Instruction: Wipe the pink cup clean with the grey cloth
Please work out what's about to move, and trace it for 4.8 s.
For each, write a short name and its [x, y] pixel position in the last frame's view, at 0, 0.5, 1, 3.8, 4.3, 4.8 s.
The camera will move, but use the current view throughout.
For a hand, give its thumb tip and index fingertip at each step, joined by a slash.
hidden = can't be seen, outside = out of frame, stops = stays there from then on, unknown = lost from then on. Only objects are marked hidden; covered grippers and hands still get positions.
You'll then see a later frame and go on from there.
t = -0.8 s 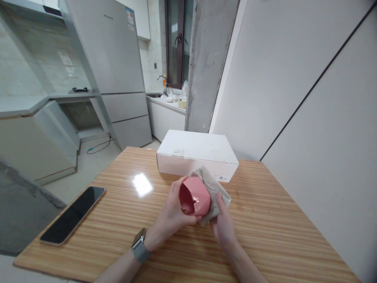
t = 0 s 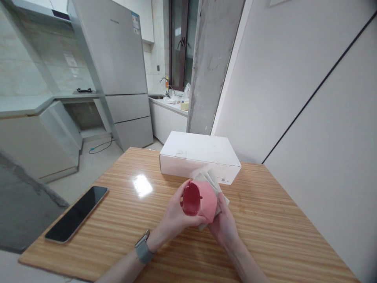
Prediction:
pink cup: [199, 200] [197, 197] [188, 189] hidden [263, 204] [261, 206]
grey cloth: [214, 193] [214, 198] [207, 203] [276, 263] stops
left hand: [206, 220]/[192, 180] [203, 216]/[190, 176] [196, 201]/[178, 173] unknown
right hand: [219, 190]/[204, 186] [221, 188]/[206, 186] [218, 191]/[204, 188] [294, 252]/[286, 241] [293, 251]/[285, 241] [288, 238]/[280, 231]

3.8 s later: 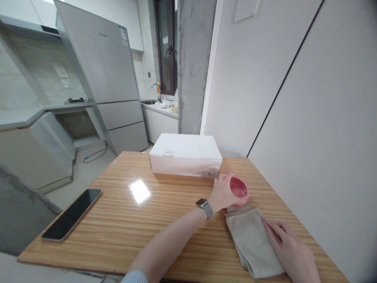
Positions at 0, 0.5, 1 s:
right hand: [267, 228]/[263, 221] [267, 227]/[262, 221] [259, 215]/[255, 212]

